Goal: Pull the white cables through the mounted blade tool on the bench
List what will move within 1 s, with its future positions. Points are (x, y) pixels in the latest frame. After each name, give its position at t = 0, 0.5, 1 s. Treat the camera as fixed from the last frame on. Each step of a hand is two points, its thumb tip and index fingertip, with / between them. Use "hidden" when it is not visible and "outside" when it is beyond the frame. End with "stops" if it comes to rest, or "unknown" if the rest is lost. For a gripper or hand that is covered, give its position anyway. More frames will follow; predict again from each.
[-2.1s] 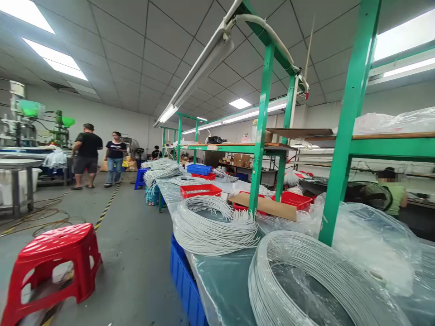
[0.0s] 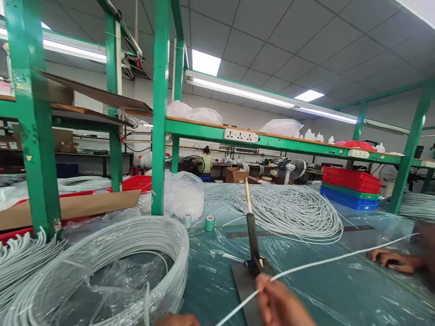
white cable: (299, 268) (299, 276) (299, 283)

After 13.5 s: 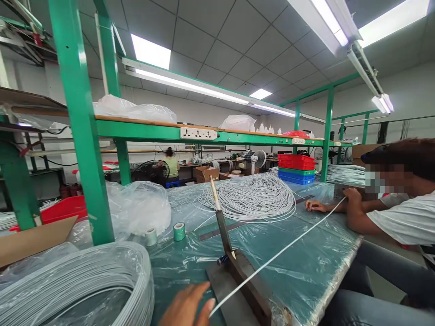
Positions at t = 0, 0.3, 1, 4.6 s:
white cable: hidden (286, 249) (261, 264) hidden

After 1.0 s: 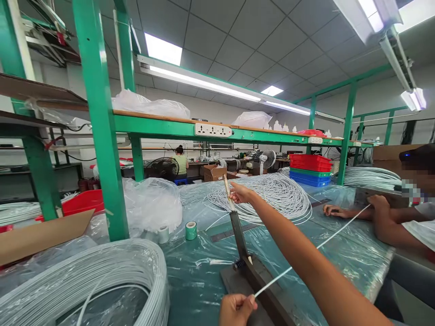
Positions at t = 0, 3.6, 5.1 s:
white cable: (285, 273) hidden (314, 269)
right hand: (231, 182)/(228, 192) (352, 223)/(358, 229) unknown

